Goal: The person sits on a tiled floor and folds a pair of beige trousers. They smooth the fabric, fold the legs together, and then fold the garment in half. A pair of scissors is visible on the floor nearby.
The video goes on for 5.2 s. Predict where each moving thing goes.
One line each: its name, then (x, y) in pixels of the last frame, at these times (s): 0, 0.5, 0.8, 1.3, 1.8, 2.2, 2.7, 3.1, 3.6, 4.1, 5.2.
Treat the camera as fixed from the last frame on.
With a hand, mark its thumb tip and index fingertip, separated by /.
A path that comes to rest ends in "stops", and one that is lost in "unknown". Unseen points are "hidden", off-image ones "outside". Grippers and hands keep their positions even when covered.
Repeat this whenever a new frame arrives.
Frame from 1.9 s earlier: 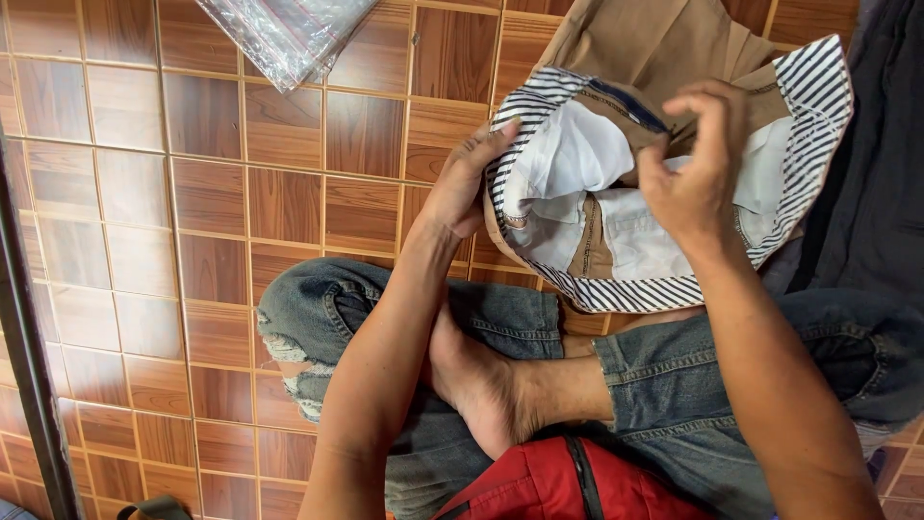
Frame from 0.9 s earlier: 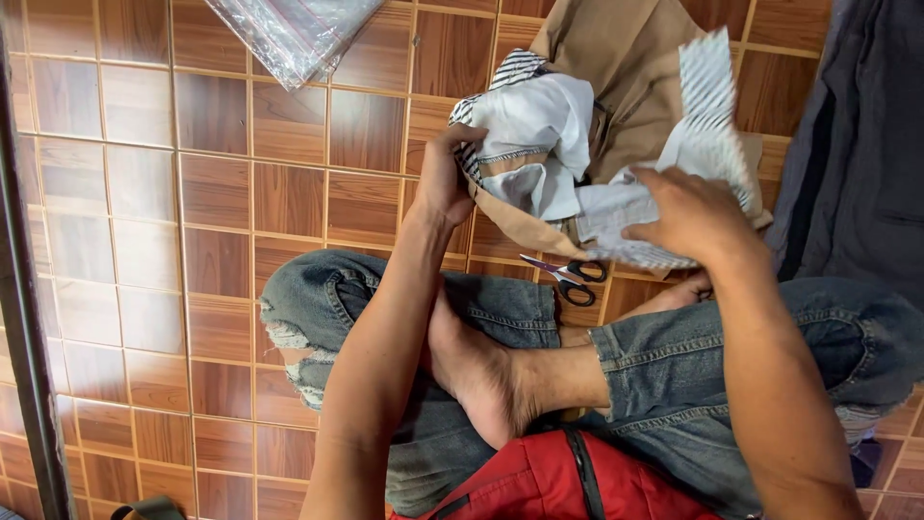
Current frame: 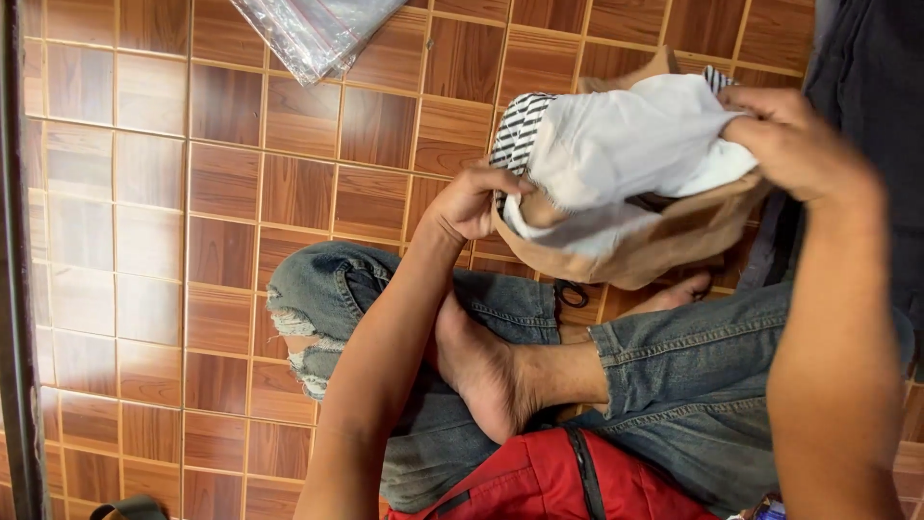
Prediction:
beige short trousers with striped waistband lining: (632, 176) (635, 136) (644, 147) (639, 149) (631, 147) (630, 142) (629, 149) (633, 150) (632, 152) (638, 156) (633, 161)
left hand: (517, 188)/(533, 174) (528, 175)/(535, 153) (581, 144)/(571, 107) (572, 178)/(546, 95) (573, 172)/(517, 105) (565, 181)/(513, 109) (566, 182)/(568, 133) (562, 194)/(569, 149) (562, 145)/(544, 90) (581, 176)/(591, 153) (564, 140)/(560, 153)
right hand: (726, 139)/(711, 104) (602, 180)/(597, 159) (605, 208)/(618, 207) (629, 169)/(633, 119) (629, 170)/(633, 163) (632, 201)/(587, 180) (644, 112)/(653, 127) (670, 98)/(673, 105) (618, 260)/(620, 255) (604, 221)/(602, 223) (604, 174)/(643, 161)

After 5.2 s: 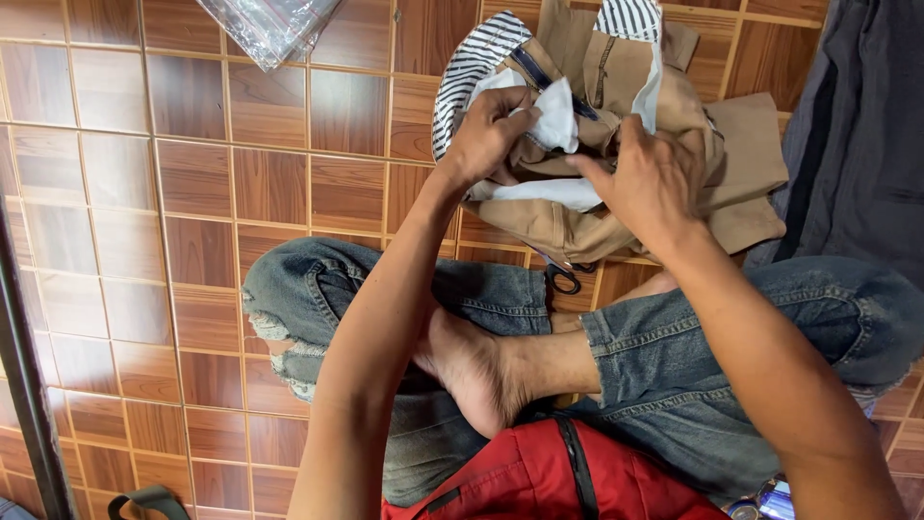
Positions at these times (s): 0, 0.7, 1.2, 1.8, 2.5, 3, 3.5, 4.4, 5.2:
beige short trousers with striped waistband lining: (606, 133) (612, 131) (606, 126) (606, 125) (613, 119) (606, 126) (597, 127) (607, 126) (794, 104)
left hand: (530, 113)/(527, 127) (525, 221)/(529, 188) (518, 242)/(527, 214) (494, 162)/(472, 125) (485, 150)/(444, 76) (479, 188)/(448, 85) (465, 164)/(420, 75) (499, 178)/(503, 184) outside
right hand: (580, 146)/(624, 129) (617, 88)/(617, 84) (640, 69)/(641, 59) (653, 49)/(681, 26) (571, 191)/(552, 160) (640, 70)/(634, 85) (665, 82)/(662, 85) (649, 136)/(665, 131) unknown

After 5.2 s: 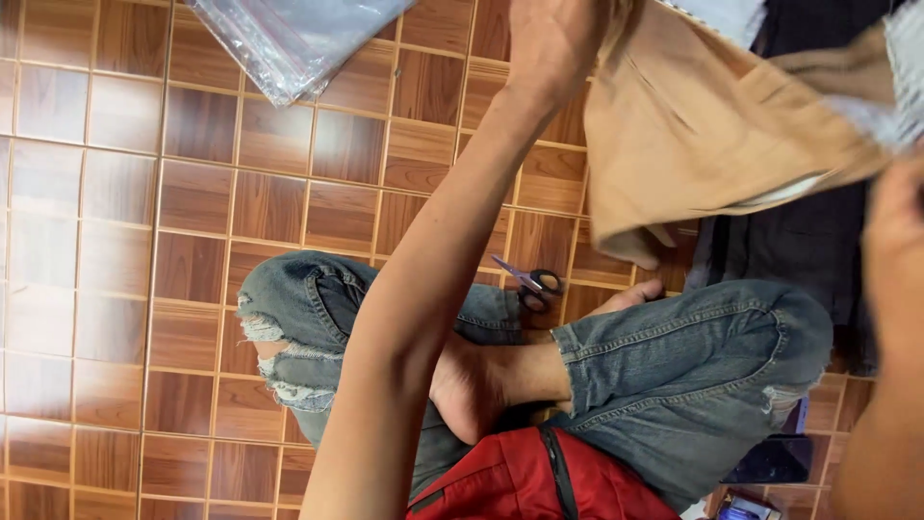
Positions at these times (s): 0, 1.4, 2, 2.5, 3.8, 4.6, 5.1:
beige short trousers with striped waistband lining: (715, 116) (569, 130) (572, 135) (562, 136) (567, 129) stops
left hand: (560, 26)/(567, 2) (516, 199)/(498, 125) (484, 179)/(480, 121) (489, 178)/(473, 128) (484, 198)/(487, 135) (488, 204)/(504, 158) (489, 200)/(507, 171)

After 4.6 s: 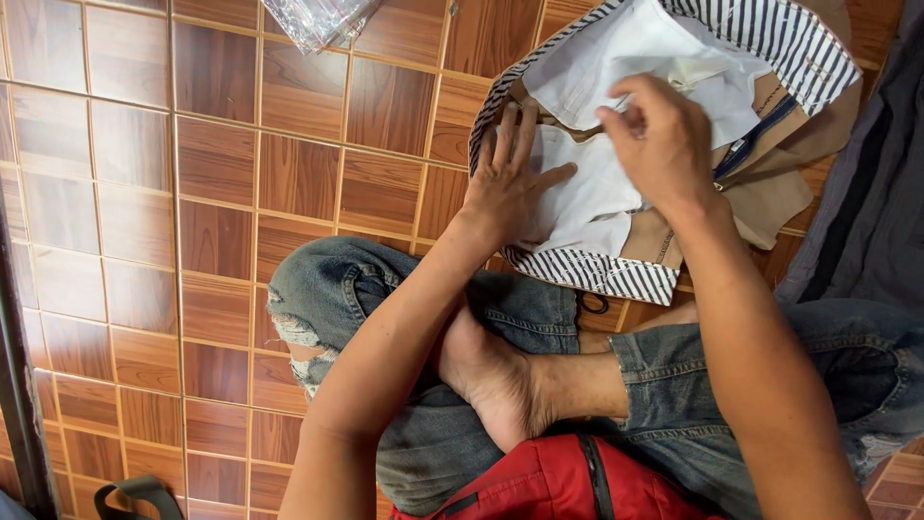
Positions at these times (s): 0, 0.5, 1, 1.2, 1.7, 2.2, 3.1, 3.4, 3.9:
black-handled scissors: (593, 300) (593, 300) (593, 300) (593, 300) (593, 300) (593, 300) (590, 289) (582, 278) (663, 310)
left hand: (542, 212)/(568, 160) (546, 212)/(569, 176) (515, 166)/(546, 121) (508, 171)/(547, 124) (508, 168)/(545, 126) (513, 172)/(546, 126) (515, 176)/(549, 115) (522, 136)/(537, 90) (504, 134)/(518, 135)
right hand: (603, 113)/(613, 92) (573, 43)/(563, 24) (555, 96)/(553, 63) (573, 98)/(546, 87) (568, 101)/(555, 101) (570, 100)/(550, 96) (598, 309)/(629, 318) (602, 298)/(617, 290) (652, 334)/(675, 310)

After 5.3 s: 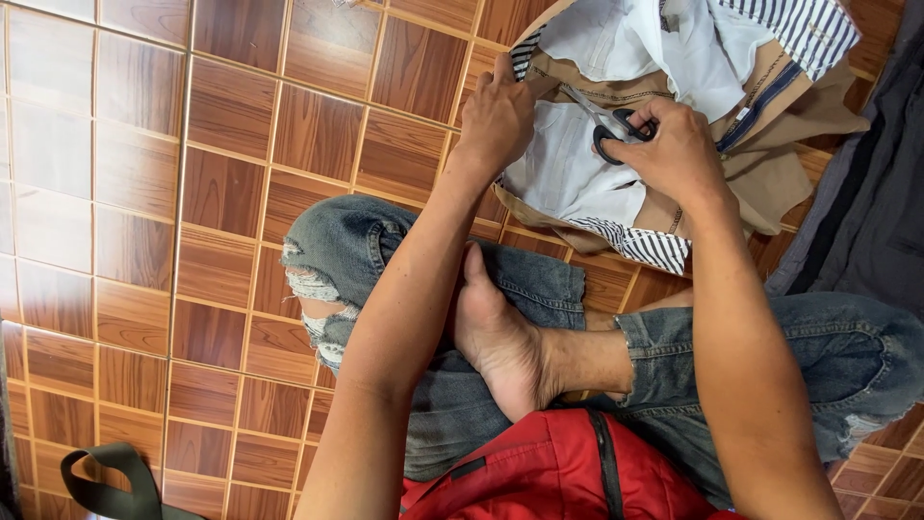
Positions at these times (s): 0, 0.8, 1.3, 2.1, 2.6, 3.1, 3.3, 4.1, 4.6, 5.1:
beige short trousers with striped waistband lining: (676, 123) (672, 123) (669, 120) (668, 131) (683, 126) (642, 107) (655, 128) (670, 170) (617, 149) (626, 131)
black-handled scissors: (609, 123) (600, 116) (623, 124) (613, 276) stops
left hand: (526, 88)/(546, 81) (525, 87)/(550, 78) (521, 88)/(547, 76) (544, 247)/(569, 205) (496, 189)/(483, 175) (501, 138)/(488, 151) (517, 114)/(508, 127) (463, 267)/(462, 249) outside outside
right hand: (604, 150)/(636, 132) (599, 140)/(627, 137) (626, 149)/(642, 149) (713, 186)/(744, 199) (731, 54)/outside (741, 184)/(754, 192) (742, 177)/(753, 165) (786, 244)/(764, 228) (752, 114)/(755, 119) (802, 67)/(790, 66)

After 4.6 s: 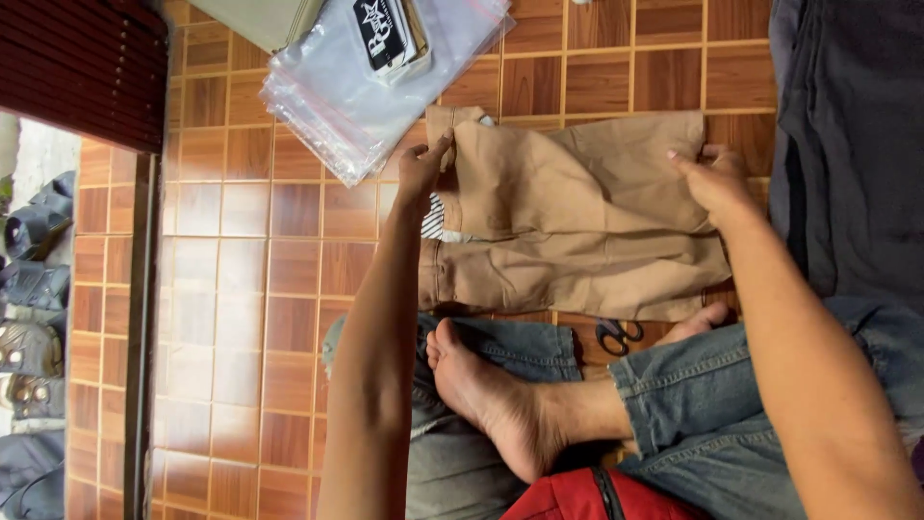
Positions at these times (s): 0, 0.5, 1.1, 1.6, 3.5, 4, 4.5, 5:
beige short trousers with striped waistband lining: (570, 214) (568, 198) (556, 180) (555, 169) (609, 117) (605, 97) (601, 81) (559, 189)
left hand: (444, 138)/(435, 151) (440, 126)/(434, 126) (431, 217)/(437, 211) (443, 205)/(408, 200) (334, 30)/(322, 105) unknown
right hand: (677, 157)/(692, 159) (703, 112)/(702, 115) (651, 213)/(686, 200) (687, 163)/(699, 159) unknown

